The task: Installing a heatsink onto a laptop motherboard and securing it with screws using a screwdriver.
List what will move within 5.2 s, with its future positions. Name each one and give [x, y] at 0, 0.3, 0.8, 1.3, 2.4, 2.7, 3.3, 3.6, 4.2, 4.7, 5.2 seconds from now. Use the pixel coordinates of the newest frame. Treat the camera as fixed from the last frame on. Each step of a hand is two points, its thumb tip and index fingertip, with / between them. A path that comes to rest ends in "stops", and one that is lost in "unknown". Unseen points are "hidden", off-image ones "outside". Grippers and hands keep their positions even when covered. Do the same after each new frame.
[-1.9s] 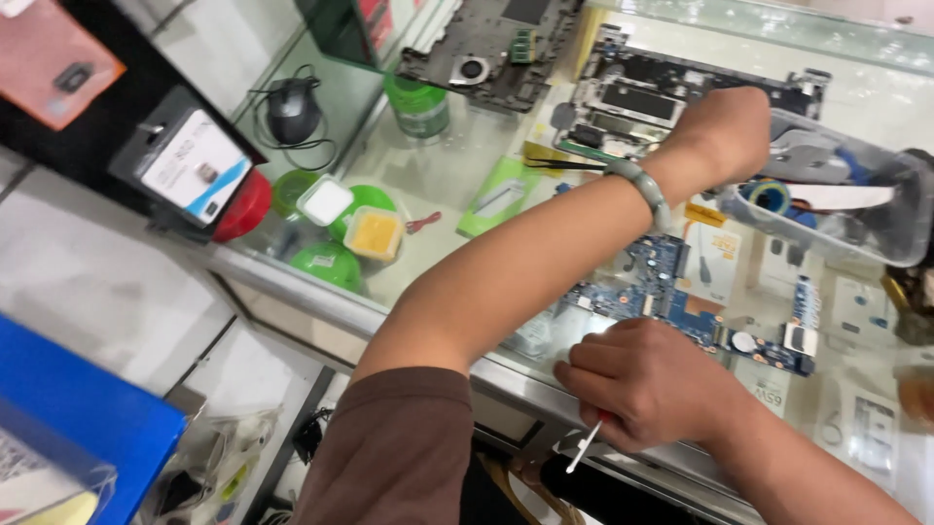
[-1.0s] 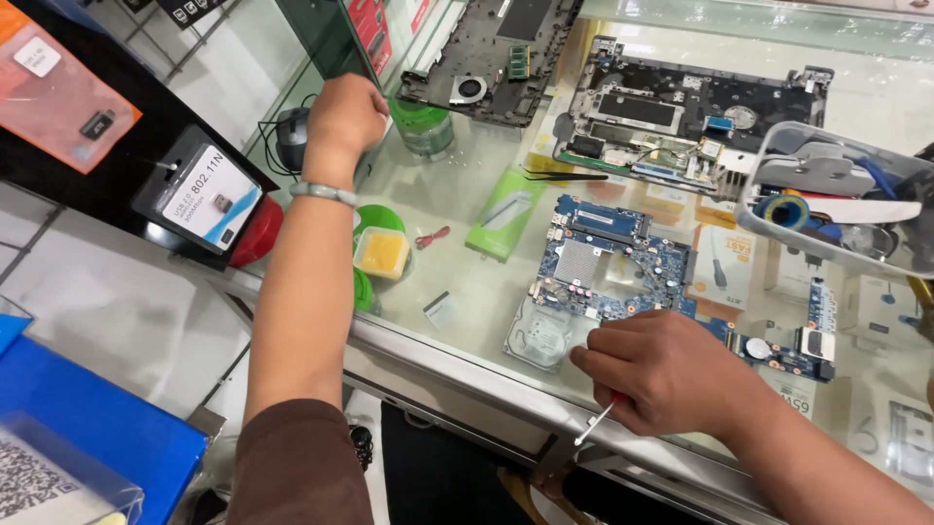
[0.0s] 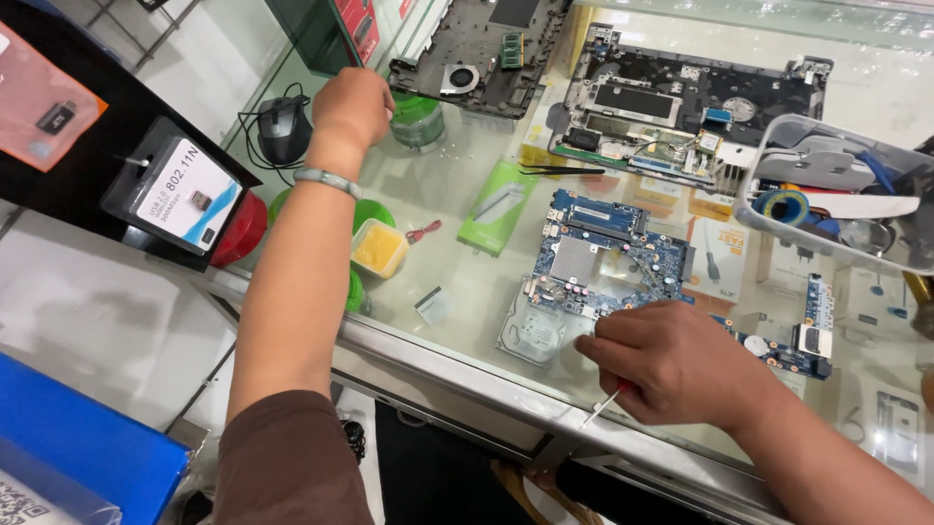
screwdriver with red collar and clear handle: [622, 386] hidden hidden hidden [678, 225] [677, 226] [681, 229] [677, 227] [677, 229] [665, 230] [646, 235]
left hand: [378, 113]/[391, 120] [500, 95]/[507, 84] [624, 233]/[630, 225] [613, 227]/[624, 221] [622, 193]/[633, 193] [621, 193]/[631, 193] [620, 195]/[630, 192] [622, 196]/[632, 188] [621, 197]/[629, 186] [622, 206]/[638, 189] [619, 222]/[647, 192]
right hand: [609, 354]/[583, 355] [714, 260]/[669, 232] [639, 232]/[642, 221] [626, 231]/[625, 220] [681, 224]/[684, 223] [677, 225]/[683, 223] [690, 233]/[686, 225] [691, 231]/[687, 223] [686, 232]/[682, 225] [668, 235]/[673, 224] [658, 247]/[654, 235]

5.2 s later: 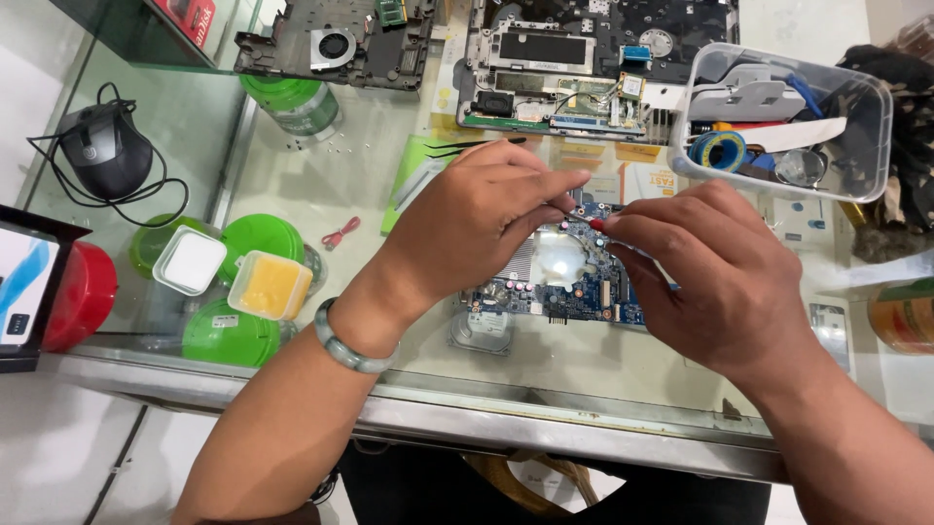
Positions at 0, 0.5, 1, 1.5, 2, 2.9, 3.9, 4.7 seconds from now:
screwdriver with red collar and clear handle: [598, 225] [598, 228] [617, 217] [586, 169] [585, 180] [577, 181] [561, 194] [555, 198]
left hand: [562, 209]/[591, 171] [559, 211]/[584, 172] [566, 229]/[590, 165] [503, 237]/[511, 227] [512, 268]/[522, 226] [510, 272]/[518, 235] [510, 272]/[518, 239] [512, 270]/[520, 243]
right hand: [614, 236]/[609, 225] [618, 236]/[608, 229] [615, 233]/[678, 161] [588, 176]/[640, 91] [583, 193]/[635, 114] [565, 202]/[610, 125] [549, 212]/[588, 144] [527, 227]/[579, 152]

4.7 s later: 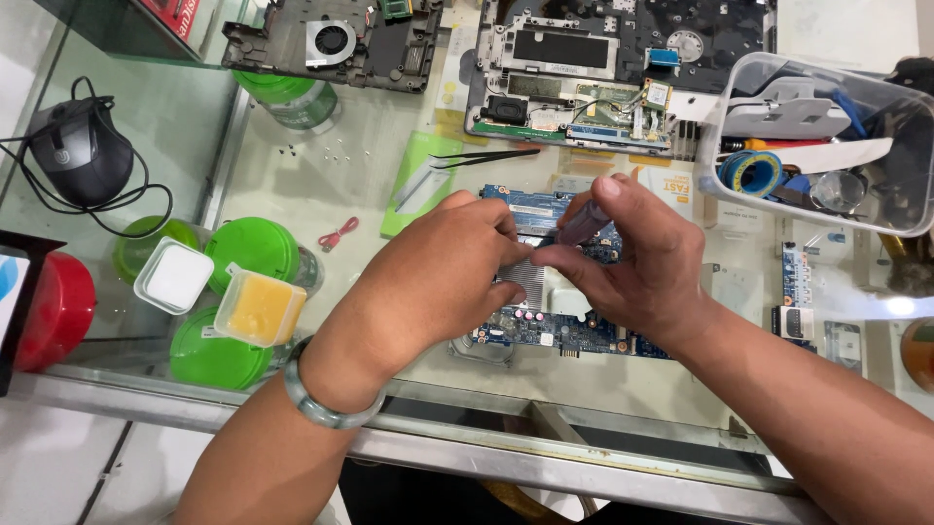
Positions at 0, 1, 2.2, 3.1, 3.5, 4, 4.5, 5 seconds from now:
left hand: [521, 295]/[530, 264] [517, 295]/[522, 268] [519, 296]/[521, 270] [521, 295]/[518, 274] [521, 294]/[520, 270] [517, 292]/[515, 274] stops
right hand: [541, 256]/[606, 187] [563, 240]/[599, 197] [557, 249]/[594, 207] [552, 252]/[574, 217] [549, 263]/[587, 206] [545, 250]/[572, 199] [549, 248]/[586, 176] [553, 252]/[575, 194]

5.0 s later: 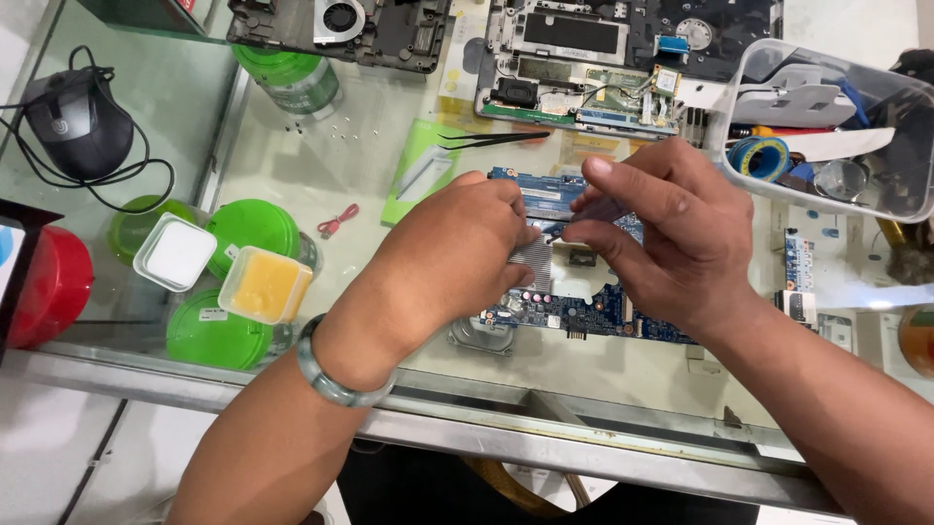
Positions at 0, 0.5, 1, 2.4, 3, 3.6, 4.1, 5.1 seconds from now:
screwdriver with red collar and clear handle: [587, 216] [589, 215] [587, 219] [553, 232] [560, 231] [540, 246] [565, 235] [542, 251]
left hand: [529, 273]/[522, 258] [527, 273]/[521, 259] [528, 271]/[517, 263] [521, 273]/[510, 261] [523, 277]/[507, 266] [525, 273]/[498, 269] [527, 278]/[504, 275] [516, 269]/[493, 286]
right hand: [570, 229]/[597, 167] [571, 246]/[595, 165] [596, 231]/[590, 158] [574, 217]/[615, 226] [574, 226]/[593, 212] [551, 233]/[581, 220] [565, 264]/[589, 199] [606, 232]/[588, 254]

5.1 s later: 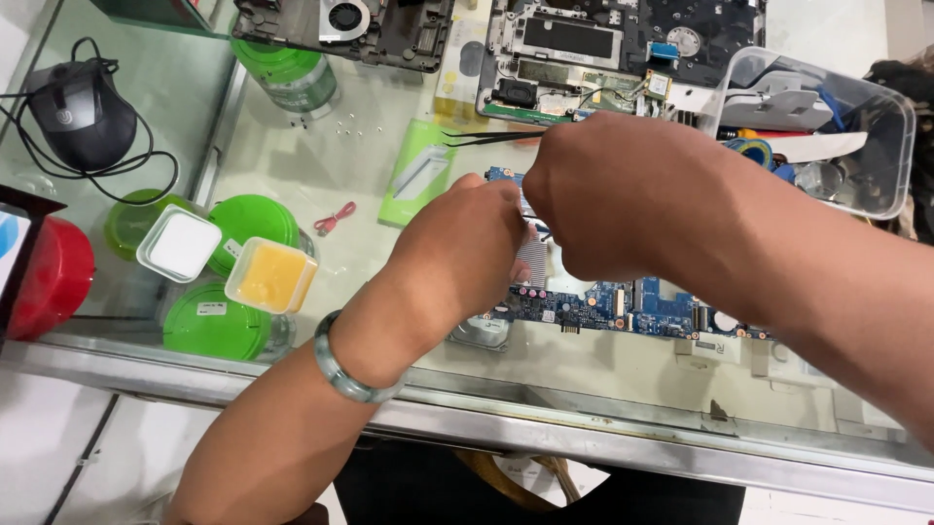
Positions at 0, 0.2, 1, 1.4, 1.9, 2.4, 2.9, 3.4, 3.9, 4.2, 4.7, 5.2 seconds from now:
screwdriver with red collar and clear handle: [547, 238] [547, 236] [747, 188] [694, 217] [711, 220] [699, 220] [675, 235] [679, 242] [675, 246] [672, 250] [671, 254] [665, 256]
small square tub of yellow paste: [271, 276] [271, 276] [271, 276] [271, 276] [271, 276] [271, 276] [271, 276] [271, 276] [263, 242] [259, 224] [252, 197] [238, 211]
white square lid with green label: [178, 244] [178, 244] [178, 244] [178, 244] [178, 244] [178, 244] [196, 248] [229, 206] [297, 217] [261, 195] [241, 190] [224, 195]
left hand: [518, 259]/[497, 275] [514, 259]/[503, 277] [479, 171]/[485, 157] [227, 63]/[242, 49] [278, 75]/[278, 68] [194, 24]/[196, 12] [212, 257]/[149, 203] [226, 216]/[229, 174] [315, 220]/[289, 190] [274, 197]/[262, 181] [257, 196]/[235, 173] [243, 216]/[214, 150]
right hand: [609, 218]/[591, 241] [593, 220]/[597, 236] [740, 202]/[768, 211] [692, 232]/[711, 226] [703, 236]/[730, 221] [694, 236]/[716, 221] [672, 256]/[690, 237] [675, 262]/[698, 242] [673, 268]/[696, 250] [671, 269]/[695, 251] [671, 274]/[693, 256] [665, 276]/[687, 258]

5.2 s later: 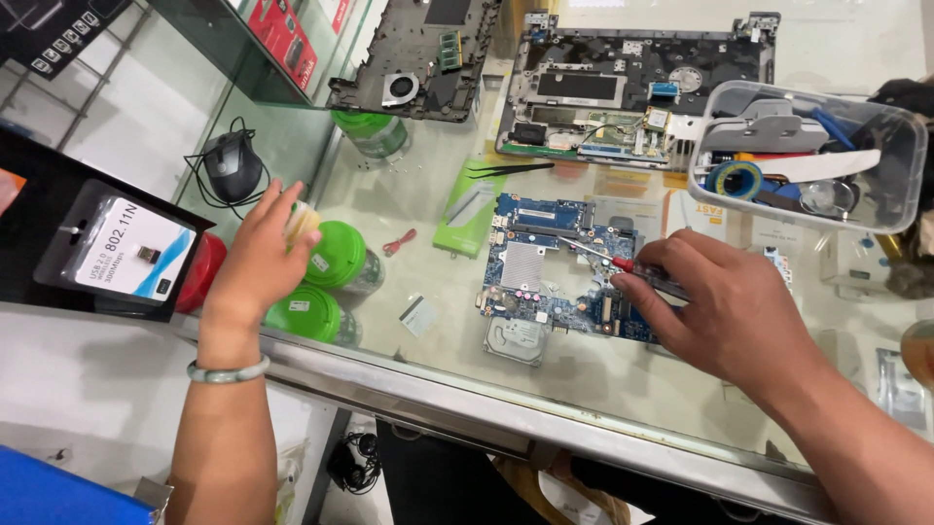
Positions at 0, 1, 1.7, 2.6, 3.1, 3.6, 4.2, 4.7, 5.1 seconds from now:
screwdriver with red collar and clear handle: [623, 264] [630, 260] [635, 258] [639, 238] [673, 228] [656, 252] [651, 251] stops
small square tub of yellow paste: [302, 226] hidden [277, 217] stops
white square lid with green label: [296, 216] hidden [272, 210] stops
left hand: [312, 233]/[298, 187] [313, 168]/[301, 128] [341, 131]/[343, 136] [456, 172]/[461, 173] [574, 193]/[591, 187] [570, 205]/[591, 206] [571, 210]/[589, 210] [570, 206]/[585, 208] [567, 208]/[587, 202]
right hand: [622, 280]/[644, 266] [627, 277]/[649, 262] [632, 274]/[656, 261] [641, 256]/[658, 219] [681, 243]/[702, 226] [670, 267]/[686, 248] [664, 262]/[680, 245] stops

